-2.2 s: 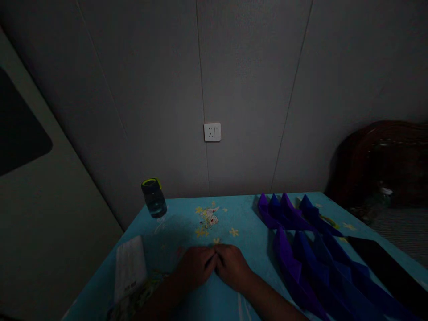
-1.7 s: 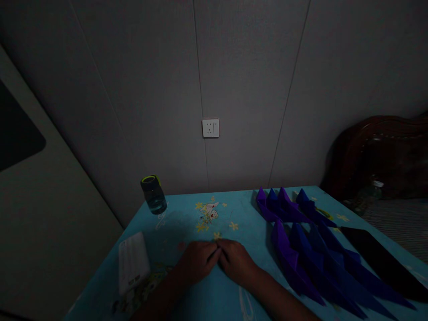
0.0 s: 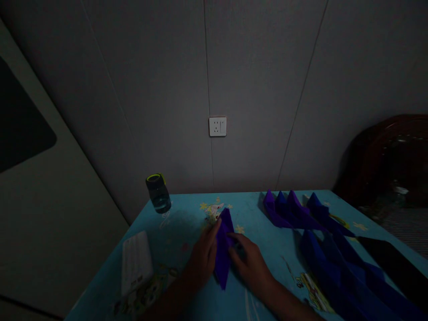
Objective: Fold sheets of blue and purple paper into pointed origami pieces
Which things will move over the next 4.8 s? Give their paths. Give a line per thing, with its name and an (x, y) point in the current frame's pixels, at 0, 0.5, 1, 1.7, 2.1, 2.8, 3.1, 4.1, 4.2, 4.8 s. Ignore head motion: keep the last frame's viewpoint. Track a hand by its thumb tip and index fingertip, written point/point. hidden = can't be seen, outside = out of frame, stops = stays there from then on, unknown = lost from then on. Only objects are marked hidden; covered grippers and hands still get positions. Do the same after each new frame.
purple origami paper: (224, 247) (233, 245) (230, 241) (230, 236) (229, 235) (218, 235) (213, 229) (219, 235) (219, 233) (222, 237)
left hand: (215, 239)/(220, 222) (228, 259)/(233, 235) (224, 251)/(225, 225) (222, 248)/(223, 223) (226, 252)/(226, 228) (217, 249)/(215, 222) (217, 240)/(209, 218) (215, 237)/(216, 222) (215, 239)/(216, 222) (218, 243)/(221, 226)
right hand: (231, 247)/(225, 236) (231, 244)/(232, 234) (238, 244)/(235, 233) (235, 235)/(231, 239) (236, 233)/(233, 240) (227, 245)/(225, 235) (223, 260)/(226, 255) (228, 261)/(230, 269) (224, 263)/(229, 266) (224, 271)/(225, 266)

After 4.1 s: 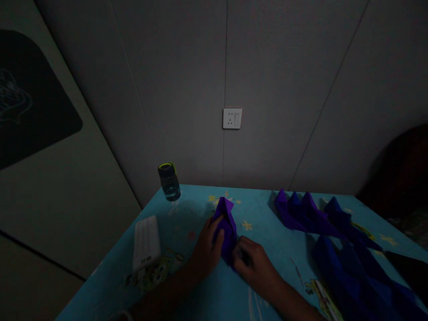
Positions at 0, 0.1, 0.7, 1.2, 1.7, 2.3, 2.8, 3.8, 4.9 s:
purple origami paper: (226, 228) (226, 226) (229, 230) (228, 232) (224, 229) (225, 228) (225, 223) (236, 241) (230, 238)
left hand: (221, 230)/(224, 216) (222, 232)/(223, 215) (224, 236)/(228, 220) (222, 233)/(224, 214) (218, 232)/(219, 213) (225, 234)/(225, 222) (215, 221)/(215, 211) (222, 232)/(226, 216) (221, 230)/(220, 220)
right hand: (233, 255)/(235, 263) (229, 256)/(234, 260) (228, 264)/(229, 259) (233, 257)/(233, 263) (233, 256)/(232, 263) (233, 256)/(232, 261) (242, 246)/(239, 255) (251, 226)/(253, 242) (246, 236)/(252, 254)

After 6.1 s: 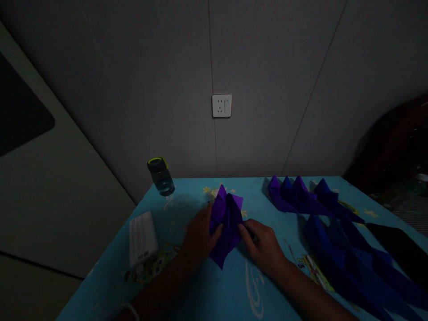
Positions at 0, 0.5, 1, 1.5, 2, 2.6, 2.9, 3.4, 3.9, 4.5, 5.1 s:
purple origami paper: (226, 223) (230, 216) (228, 210) (232, 218) (237, 216) (236, 220) (235, 217) (235, 219) (234, 217) (239, 210) (230, 203)
left hand: (219, 223)/(214, 203) (214, 218)/(214, 204) (208, 210)/(214, 216) (216, 217)/(216, 204) (225, 230)/(221, 221) (227, 241)/(230, 232) (221, 233)/(225, 232) (224, 236)/(227, 231) (224, 235)/(227, 233) (224, 230)/(229, 231) (190, 203)/(194, 202)
right hand: (240, 226)/(243, 238) (249, 216)/(246, 223) (247, 217)/(242, 222) (250, 217)/(248, 226) (255, 214)/(250, 212) (252, 217)/(248, 210) (253, 216)/(248, 209) (252, 218)/(248, 209) (253, 218)/(248, 207) (252, 217)/(248, 217) (251, 209)/(254, 221)

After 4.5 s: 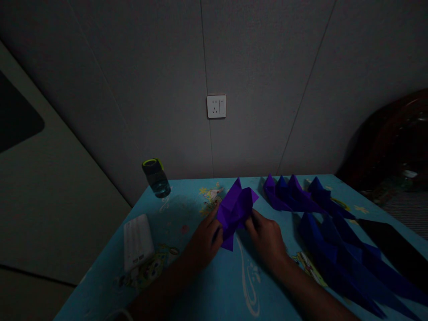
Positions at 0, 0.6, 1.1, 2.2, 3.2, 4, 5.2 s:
purple origami paper: (235, 210) (225, 204) (223, 205) (226, 224) (225, 240) (242, 207) (222, 244)
left hand: (220, 230)/(225, 231) (186, 204)/(190, 203) (185, 205)/(186, 207) (212, 214)/(210, 212) (219, 220)/(218, 213) (199, 204)/(200, 197) (226, 276)/(226, 254)
right hand: (247, 217)/(243, 217) (246, 209)/(250, 221) (244, 211)/(245, 220) (241, 215)/(233, 217) (236, 220)/(227, 223) (290, 182)/(289, 187) (222, 202)/(221, 196)

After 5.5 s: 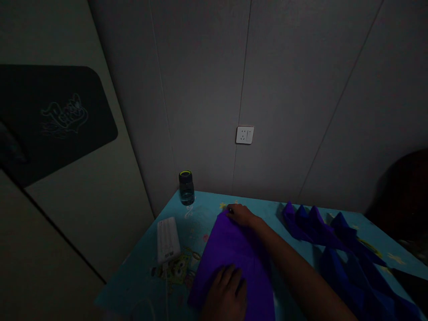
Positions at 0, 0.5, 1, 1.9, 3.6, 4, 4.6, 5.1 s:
purple origami paper: (234, 259) (229, 261) (232, 264) (235, 247) (237, 230) stops
blue origami paper: (341, 284) (341, 284) (341, 284) (351, 287) (252, 238) (263, 248) (255, 243) (258, 248)
left hand: (249, 299)/(247, 281) (249, 303)/(247, 280) (251, 309)/(252, 276) (262, 229)/(258, 216) (244, 233)/(244, 228) unknown
right hand: (228, 216)/(227, 210) (225, 214)/(221, 206) (257, 219)/(256, 215) (355, 308)/(354, 301) (258, 245)/(255, 227) (261, 238)/(262, 233) (267, 241)/(263, 238) (263, 237)/(263, 243)

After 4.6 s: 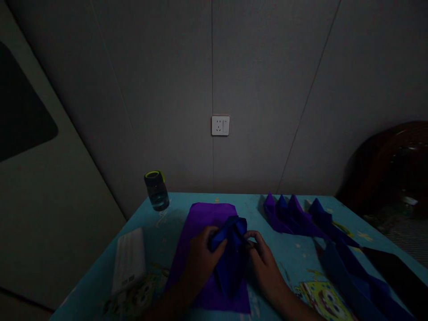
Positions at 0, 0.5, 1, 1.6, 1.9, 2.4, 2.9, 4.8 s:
blue origami paper: (231, 252) (234, 258) (233, 251) (237, 236) (234, 250) (237, 227) (220, 216) (244, 211)
left hand: (224, 240)/(222, 233) (226, 245)/(228, 229) (220, 235)/(218, 223) unknown
right hand: (246, 244)/(243, 240) (243, 240)/(243, 245) (249, 234)/(252, 239) (259, 222)/(259, 224) (249, 232)/(249, 232) (275, 211)/(271, 211) (264, 218)/(256, 217) (254, 225)/(253, 220)

